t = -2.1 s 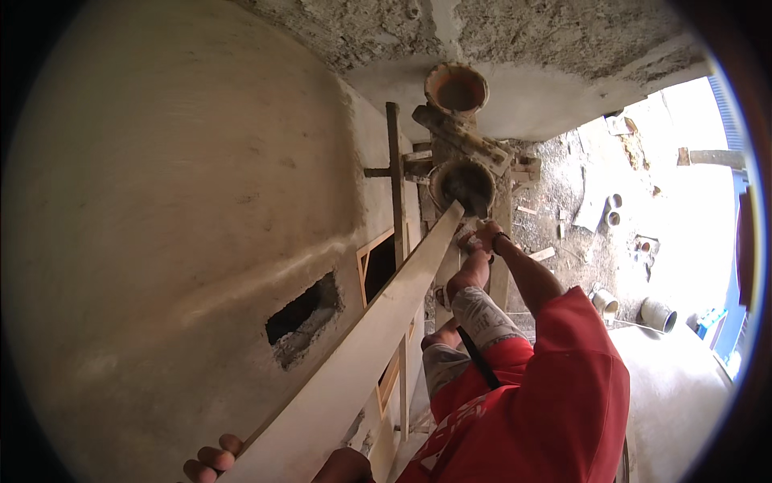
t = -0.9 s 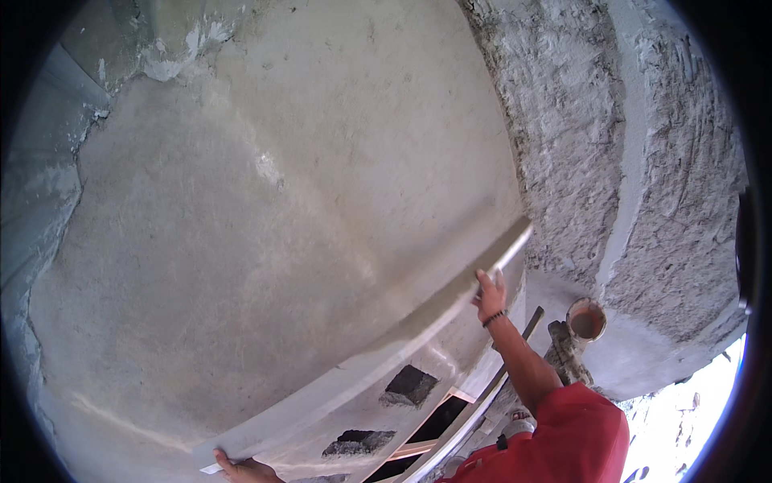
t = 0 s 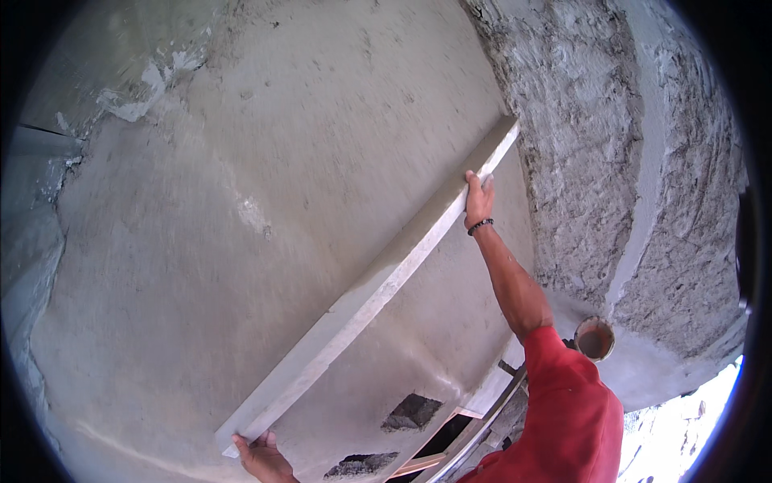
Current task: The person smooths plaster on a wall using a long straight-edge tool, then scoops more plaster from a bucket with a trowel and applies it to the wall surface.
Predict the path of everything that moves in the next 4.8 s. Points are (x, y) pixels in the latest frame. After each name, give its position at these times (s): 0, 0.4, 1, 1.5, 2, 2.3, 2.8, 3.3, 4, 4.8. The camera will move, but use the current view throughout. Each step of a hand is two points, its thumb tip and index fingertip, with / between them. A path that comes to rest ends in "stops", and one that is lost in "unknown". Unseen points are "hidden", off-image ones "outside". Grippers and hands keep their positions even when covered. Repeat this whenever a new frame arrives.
long metal straight-edge: (372, 293) (339, 240) (276, 176) (284, 175) (258, 178) (229, 211) (166, 259) (137, 276) (152, 290) (278, 263)
left hand: (233, 438)/(241, 426) (212, 433)/(220, 420) (191, 413)/(194, 417) (197, 405)/(169, 397) (189, 411)/(165, 411) (178, 433)/(157, 432) (147, 462)/(131, 460) (144, 468)/(126, 471) (151, 482)/outside (163, 422)/(141, 412)
right hand: (469, 172)/(477, 172) (440, 100)/(462, 103) (401, 16)/(417, 27) (388, 19)/(404, 27) (360, 10)/(394, 17) (317, 35)/(370, 40) (221, 102)/(290, 87) (159, 149)/(242, 111) (132, 259)/(202, 213) (414, 109)/(434, 116)

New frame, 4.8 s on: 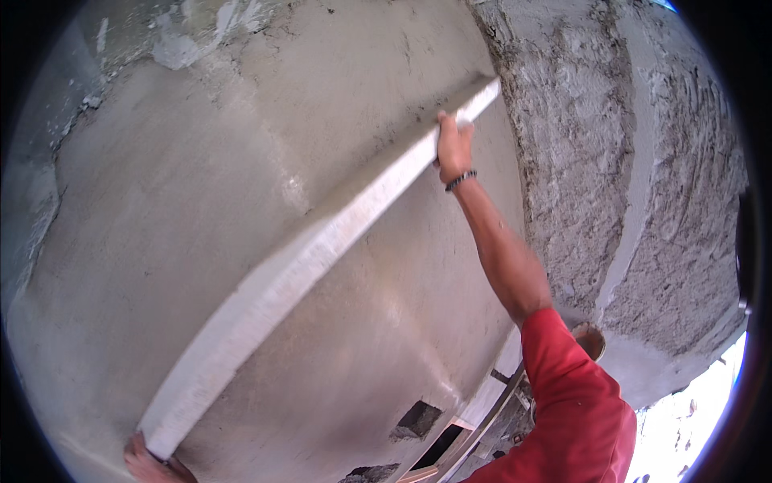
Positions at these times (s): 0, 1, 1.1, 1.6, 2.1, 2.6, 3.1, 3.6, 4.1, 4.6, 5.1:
long metal straight-edge: (316, 254) (388, 236) (364, 197) (341, 144) (308, 108) (360, 162) (440, 250) (456, 335) (436, 295) (371, 201) (353, 180)
left hand: (162, 444)/(135, 432) (203, 449)/(180, 433) (168, 437)/(139, 421) (149, 402)/(126, 387) (150, 398)/(108, 397) (182, 413)/(143, 404) (284, 437)/(265, 429) (334, 449)/(329, 445) (279, 457)/(260, 453) (193, 437)/(171, 425) (184, 432)/(161, 423)
right hand: (441, 114)/(453, 124) (462, 145)/(475, 148) (453, 94)/(463, 104) (440, 50)/(443, 67) (427, 10)/(430, 27) (455, 66)/(453, 83) (490, 173)/(495, 178) (497, 276)/(497, 278) (489, 222)/(497, 223) (451, 95)/(456, 112) (440, 77)/(461, 92)

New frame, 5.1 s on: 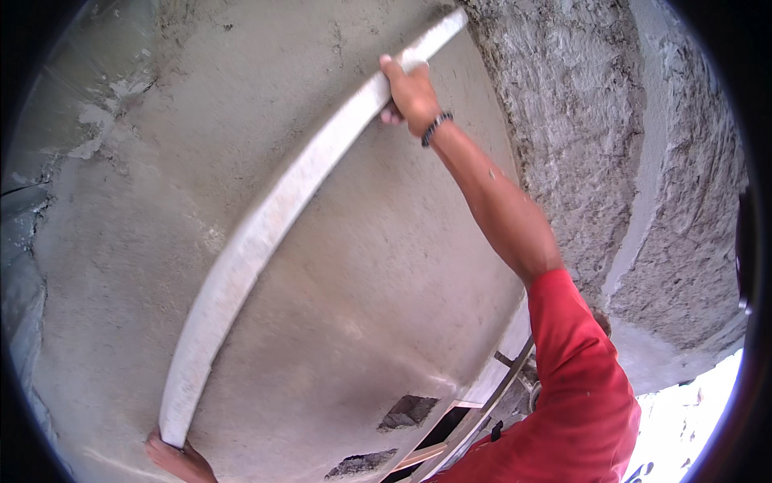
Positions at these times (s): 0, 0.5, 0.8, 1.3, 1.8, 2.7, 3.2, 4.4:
long metal straight-edge: (277, 211) (168, 172) (182, 207) (387, 309) (437, 324) (426, 327) (304, 305) (430, 463)
left hand: (176, 437)/(157, 431) (121, 408)/(104, 407) (136, 411)/(118, 410) (270, 449)/(256, 442) (326, 450)/(318, 443) (310, 456)/(296, 448) (199, 456)/(184, 449) outside
right hand: (385, 63)/(422, 73) outside (364, 0)/(361, 20) (472, 184)/(471, 195) (490, 246)/(493, 250) (484, 245)/(486, 246) (409, 150)/(413, 153) (540, 397)/(529, 394)

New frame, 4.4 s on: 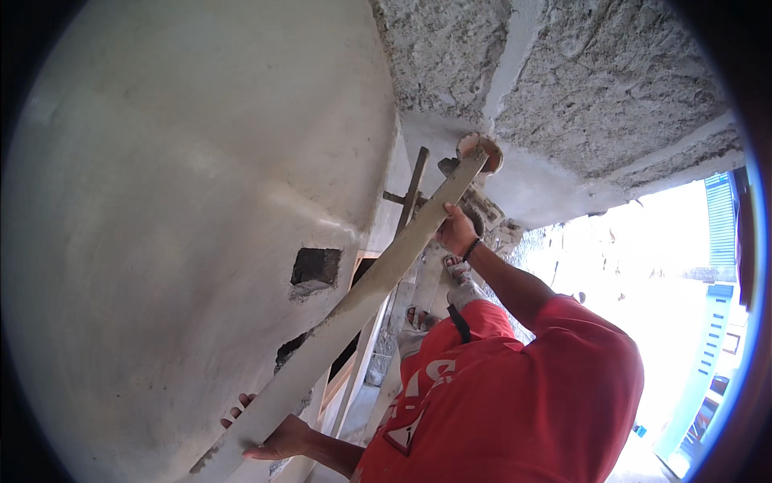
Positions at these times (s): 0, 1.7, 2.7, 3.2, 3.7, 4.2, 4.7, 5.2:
long metal straight-edge: (356, 308) (383, 263) (390, 251) (386, 256) (430, 219) (419, 234) (378, 275) (257, 431)
wooden-handled trowel: hidden (456, 239) (447, 251) (467, 238) (489, 227) (479, 231) (485, 237) (507, 247)
left hand: (244, 455)/(226, 417) (384, 200)/(356, 180) (405, 202)/(364, 175) (374, 220)/(324, 170) (421, 179)/(439, 152) (437, 147)/(465, 135) (235, 337)/(217, 243) (215, 471)/(207, 452)
right hand: (446, 206)/(432, 207) (454, 252)/(461, 251) (445, 268)/(450, 263) (463, 253)/(470, 253) (500, 246)/(499, 230) (495, 245)/(489, 234) (486, 248)/(485, 241) (521, 268)/(521, 266)

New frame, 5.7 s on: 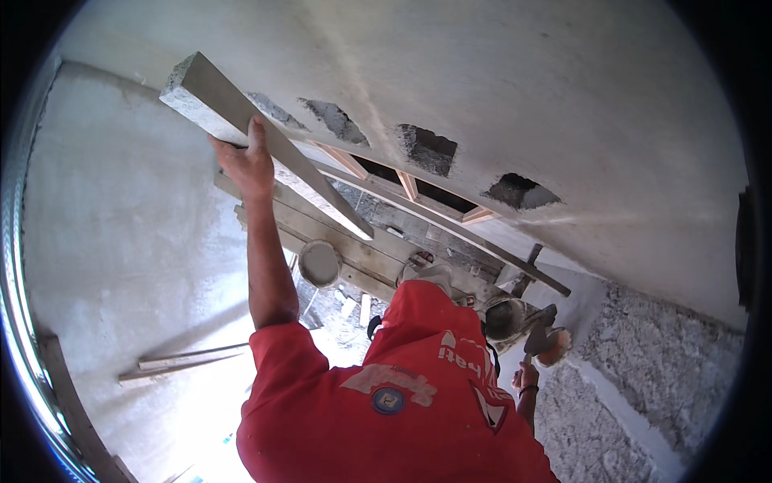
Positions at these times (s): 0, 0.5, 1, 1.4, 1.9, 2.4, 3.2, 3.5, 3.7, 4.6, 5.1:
long metal straight-edge: (268, 147) (268, 167) (287, 162) (292, 142) (292, 159) (280, 161) (260, 166) stops
wooden-handled trowel: (534, 344) (533, 321) (527, 317) (515, 321) (500, 343) (498, 341) (500, 366) (505, 345) (503, 338) (505, 328) (505, 328)
orange bucket: (555, 347) (555, 347) (555, 347) (555, 347) (555, 347) (555, 347) (555, 347) (555, 347) (555, 347) (554, 343) (540, 356)
left hand: (258, 115)/(227, 112) (240, 132)/(218, 127) (253, 127)/(240, 119) (268, 103)/(252, 97) (269, 96)/(250, 93) (369, 143)/(355, 132) (454, 237)/(444, 225) (497, 277)/(495, 266) (499, 298)/(500, 286) (498, 301)/(504, 292) (512, 302)/(519, 299)
right hand: (520, 362)/(521, 365) (522, 344)/(525, 347) (517, 340)/(519, 344) (503, 347)/(502, 353) (482, 350)/(477, 357) (486, 337)/(478, 343) (481, 366)/(474, 369) (494, 345)/(486, 349) (496, 337)/(489, 340) (544, 353)/(545, 350) (518, 371)/(523, 370)

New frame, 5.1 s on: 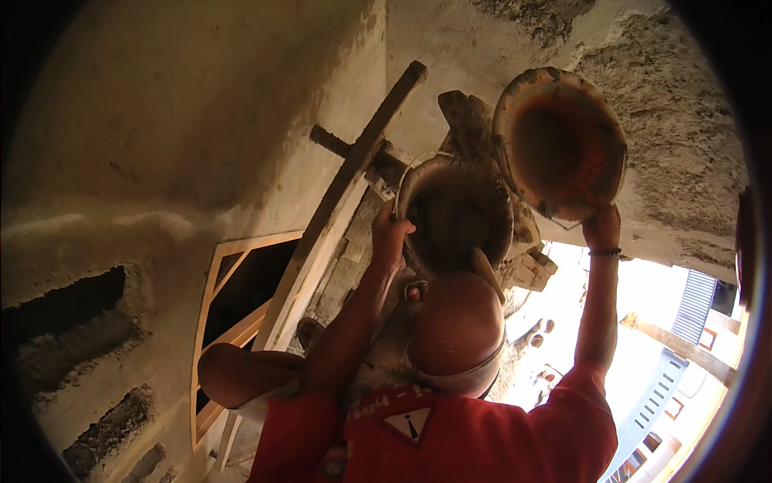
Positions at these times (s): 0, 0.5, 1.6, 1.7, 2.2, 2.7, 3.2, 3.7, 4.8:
wooden-handled trowel: (484, 269) (484, 269) (484, 269) (484, 269) (484, 269) (484, 269) hidden hidden (460, 249)
orange bucket: (558, 145) (535, 173) (524, 178) (525, 175) (551, 127) (527, 103) (518, 101) (534, 107) (534, 107)
left hand: (410, 226)/(408, 202) (406, 225)/(400, 192) (406, 225)/(401, 196) (405, 225)/(401, 196) (416, 232)/(402, 215) (415, 224)/(391, 206) (415, 195)/(402, 185) (424, 200)/(414, 189) (420, 244)/(412, 236)
right hand: (583, 203)/(582, 190) (575, 234)/(578, 215) (570, 233)/(569, 213) (570, 231)/(570, 212) (567, 173)/(567, 160) (540, 130)/(533, 120) (533, 131)/(531, 135) (480, 223)/(474, 193) (488, 252)/(483, 242)

